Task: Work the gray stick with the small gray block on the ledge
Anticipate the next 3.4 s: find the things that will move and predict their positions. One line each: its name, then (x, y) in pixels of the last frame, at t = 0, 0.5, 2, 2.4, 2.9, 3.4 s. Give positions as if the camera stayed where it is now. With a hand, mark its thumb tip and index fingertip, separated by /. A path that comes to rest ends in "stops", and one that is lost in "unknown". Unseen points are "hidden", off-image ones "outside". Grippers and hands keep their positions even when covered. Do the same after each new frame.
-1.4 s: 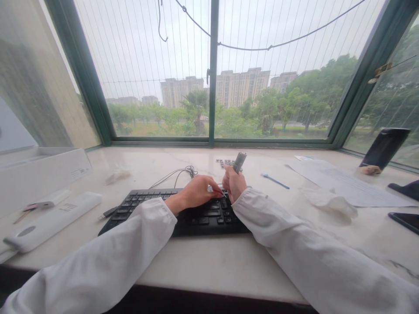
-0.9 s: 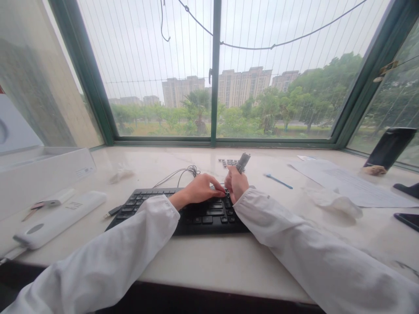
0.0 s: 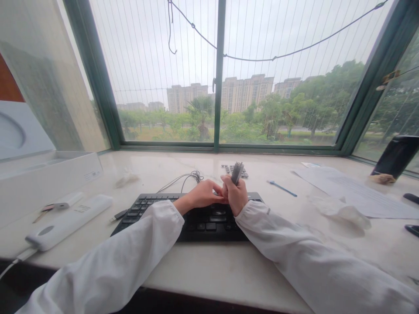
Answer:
gray stick tool: (236, 174) (251, 159) (236, 173) stops
left hand: (228, 201)/(223, 202) (230, 202)/(228, 201) (227, 187)/(231, 183) (230, 189)/(230, 179) (230, 187)/(230, 177) (230, 188)/(228, 185)
right hand: (223, 176)/(228, 190) (235, 161)/(244, 176) (229, 179)/(236, 188) (229, 185)/(228, 186) stops

